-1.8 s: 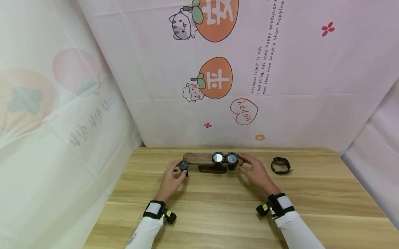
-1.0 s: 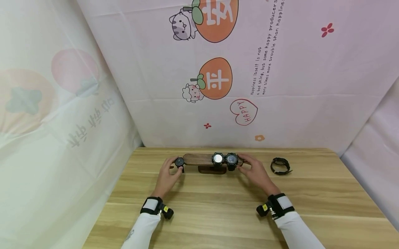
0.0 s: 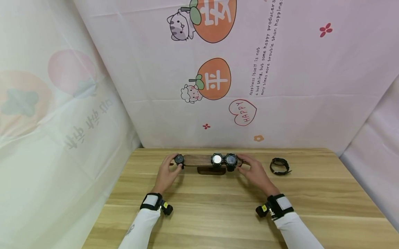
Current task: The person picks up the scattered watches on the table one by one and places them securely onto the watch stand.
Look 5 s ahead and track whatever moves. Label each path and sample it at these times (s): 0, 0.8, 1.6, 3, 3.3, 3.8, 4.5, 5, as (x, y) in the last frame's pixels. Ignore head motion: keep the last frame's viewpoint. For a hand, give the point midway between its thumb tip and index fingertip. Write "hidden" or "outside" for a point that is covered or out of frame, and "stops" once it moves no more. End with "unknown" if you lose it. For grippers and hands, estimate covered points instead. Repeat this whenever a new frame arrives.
slim black round-faced watch: (179, 160) (183, 159) (185, 160) (191, 160) (193, 160) (196, 160) (201, 161) (202, 160)
left hand: (184, 159) (188, 158) (190, 159) (196, 160) (198, 160) (201, 160) (206, 160) (207, 160)

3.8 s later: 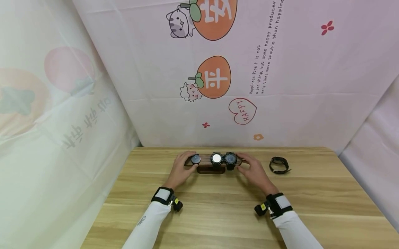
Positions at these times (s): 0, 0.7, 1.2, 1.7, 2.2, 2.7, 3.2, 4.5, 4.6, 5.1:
slim black round-faced watch: (196, 159) (200, 160) (202, 159) (203, 159) stops
left hand: (201, 159) (205, 159) (207, 159) (207, 159) (208, 159) (209, 159) (210, 158) (205, 158) (204, 159) (200, 163)
right hand: (240, 161) (240, 161) (240, 161) (240, 161) (240, 161) (240, 160) (240, 161) (242, 160) (243, 160) (255, 164)

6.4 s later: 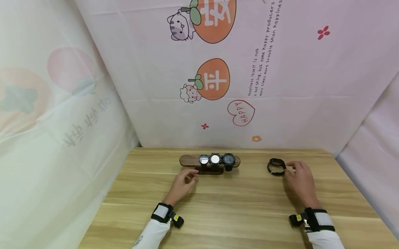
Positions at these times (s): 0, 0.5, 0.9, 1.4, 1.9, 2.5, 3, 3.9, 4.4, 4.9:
chunky black sports watch: (277, 167) (277, 167) (277, 166) (276, 166) (277, 169) (278, 170) (274, 171) (267, 174) (261, 174) (256, 176)
left hand: (200, 175) (201, 176) (202, 177) (201, 176) (201, 177) (202, 178) (206, 179) (211, 179) (216, 179) (220, 178)
right hand: (291, 168) (290, 168) (289, 166) (288, 167) (289, 169) (289, 169) (285, 169) (278, 172) (272, 173) (268, 174)

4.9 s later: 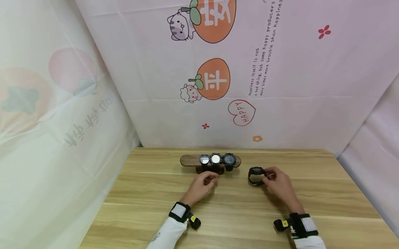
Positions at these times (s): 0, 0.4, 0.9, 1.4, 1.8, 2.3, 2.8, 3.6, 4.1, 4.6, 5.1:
chunky black sports watch: (257, 176) (252, 176) (244, 178) (236, 182) (233, 182) (232, 181) (232, 180) stops
left hand: (221, 178) (224, 179) (227, 179) (231, 178) (232, 178) (233, 179) (232, 179) (228, 176) (228, 178) (228, 180) (230, 181)
right hand: (268, 174) (263, 175) (255, 178) (248, 182) (244, 182) (243, 181) (243, 180) (237, 178) stops

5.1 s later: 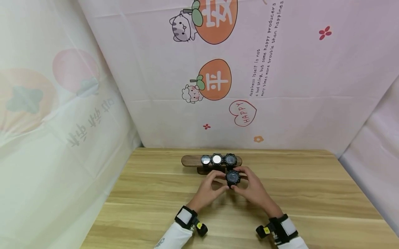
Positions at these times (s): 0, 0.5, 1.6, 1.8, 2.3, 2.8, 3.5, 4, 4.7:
chunky black sports watch: (233, 178) (231, 179) (229, 181) (229, 181) (229, 182) (227, 181) (224, 180) (220, 180) (211, 178)
left hand: (231, 181) (232, 179) (233, 181) (232, 181) (231, 181) (231, 181) (227, 180) (224, 179) (214, 177)
right hand: (237, 178) (235, 179) (235, 181) (235, 181) (234, 180) (240, 171) (246, 162) (243, 161) (242, 162)

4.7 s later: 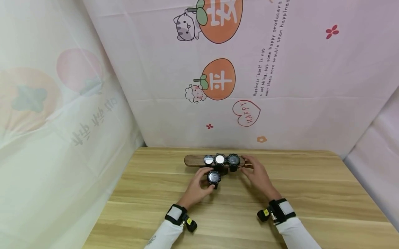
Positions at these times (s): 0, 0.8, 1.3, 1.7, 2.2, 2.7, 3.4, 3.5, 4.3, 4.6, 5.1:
chunky black sports watch: (214, 178) (205, 176) (200, 175) (196, 175) (193, 174) (190, 174) (186, 172) (185, 172) (182, 167) (181, 166) (182, 163)
left hand: (217, 177) (208, 176) (203, 175) (200, 175) (196, 173) (194, 173) (190, 172) (189, 171) (185, 166) (186, 165) (186, 163)

